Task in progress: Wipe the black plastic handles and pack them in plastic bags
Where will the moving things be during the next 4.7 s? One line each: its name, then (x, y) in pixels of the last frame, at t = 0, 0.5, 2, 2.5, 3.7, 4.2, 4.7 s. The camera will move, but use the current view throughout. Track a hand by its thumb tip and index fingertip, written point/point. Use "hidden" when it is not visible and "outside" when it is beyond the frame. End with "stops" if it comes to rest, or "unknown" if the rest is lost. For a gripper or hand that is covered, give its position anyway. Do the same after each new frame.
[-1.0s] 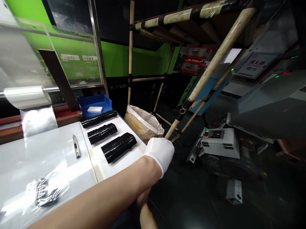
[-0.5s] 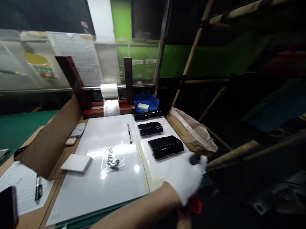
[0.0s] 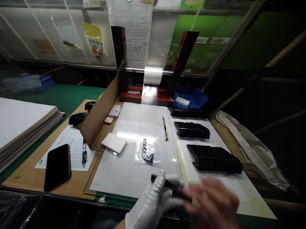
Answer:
black curved plastic handle: (146, 153) (146, 153) (146, 153) (146, 153) (146, 153) (146, 153) (144, 172)
black curved plastic handle: (170, 185) hidden (146, 151) stops
metal utility knife: (165, 128) (165, 128) (165, 128) (160, 123) (160, 118) (159, 122) (160, 126)
clear plastic wrapping piece: (147, 151) (149, 147) (143, 164) (147, 166) (145, 160) stops
left hand: (166, 170)/(180, 180) (135, 165)/(137, 156) (149, 147)/(147, 145) (151, 161)/(150, 144) (142, 121)/(142, 116) unknown
right hand: (185, 172)/(180, 166) (141, 127)/(142, 130) (156, 177)/(154, 178) (156, 124)/(159, 123) (161, 122)/(160, 120) (153, 126)/(154, 129) (156, 165)/(151, 165)

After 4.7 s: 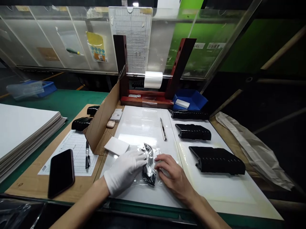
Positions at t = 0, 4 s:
left hand: (146, 165)/(151, 168) (200, 173)/(187, 162)
right hand: (161, 169)/(155, 169) (227, 200)/(223, 189)

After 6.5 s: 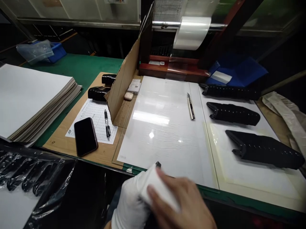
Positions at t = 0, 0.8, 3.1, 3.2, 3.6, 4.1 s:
black curved plastic handle: (158, 166) (154, 171) hidden (148, 178) (153, 182) (149, 184)
white sponge pad: (162, 190) (152, 189) (168, 197) (179, 198) (176, 190) (164, 167)
left hand: (156, 183)/(159, 168) (148, 189)/(149, 175) (147, 171)/(153, 165) (144, 168)/(150, 162) (146, 163)/(151, 160) (152, 175)/(156, 179)
right hand: (162, 187)/(160, 170) (160, 185)/(152, 177) (173, 185)/(156, 172) (171, 184)/(156, 172) (170, 180)/(160, 167) (170, 177)/(158, 163)

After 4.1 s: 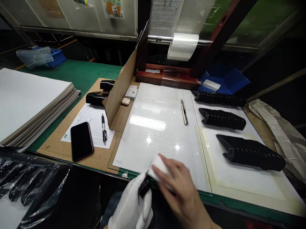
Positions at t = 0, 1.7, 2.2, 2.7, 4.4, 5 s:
black curved plastic handle: (145, 186) (143, 183) (140, 179) (139, 178) outside (227, 189)
white sponge pad: (159, 169) (159, 172) (157, 162) (155, 159) (132, 109) (132, 109)
left hand: (148, 177)/(152, 181) (158, 186)/(158, 180) (151, 176)/(153, 166) (147, 176)/(147, 164) unknown
right hand: (165, 178)/(154, 165) (153, 193)/(146, 174) (153, 181)/(142, 168) (152, 175)/(143, 160) unknown

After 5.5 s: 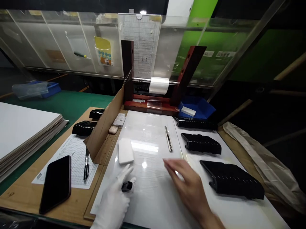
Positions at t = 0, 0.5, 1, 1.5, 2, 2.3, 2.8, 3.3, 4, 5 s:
black curved plastic handle: (127, 186) (119, 182) (152, 174) (152, 167) stops
black curved plastic handle: hidden hidden hidden hidden hidden hidden (220, 198) (128, 228) (117, 215) outside
white sponge pad: (126, 151) (126, 151) (126, 151) (126, 151) (126, 151) (126, 151) (126, 151) (126, 151) (164, 184) outside
left hand: (136, 179)/(134, 169) (119, 162)/(123, 176) (153, 162)/(152, 164) (150, 178)/(150, 191) (144, 152)/(143, 155) (164, 174)/(161, 167) (223, 191)/(221, 205) outside (122, 210)/(123, 197) unknown
right hand: (166, 165)/(162, 160) (147, 137)/(147, 139) outside (160, 190)/(159, 174) (164, 159)/(162, 155) (203, 204)/(197, 194) outside (151, 218)/(146, 214) (155, 175)/(146, 170) outside/(144, 225)

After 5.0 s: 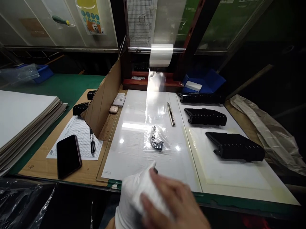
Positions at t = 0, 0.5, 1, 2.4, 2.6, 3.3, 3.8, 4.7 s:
black curved plastic handle: (131, 191) (136, 199) (137, 196) hidden (148, 175) (141, 183) (142, 186) (145, 190)
white sponge pad: (153, 194) (152, 180) (152, 171) (138, 187) (138, 187) (164, 170) (153, 196) (161, 169)
right hand: (157, 195)/(147, 181) (152, 193)/(143, 177) (147, 192)/(138, 180) (149, 194)/(133, 188) (152, 189)/(138, 179) (164, 183)/(159, 167) (158, 197)/(148, 184) (164, 186)/(150, 174)

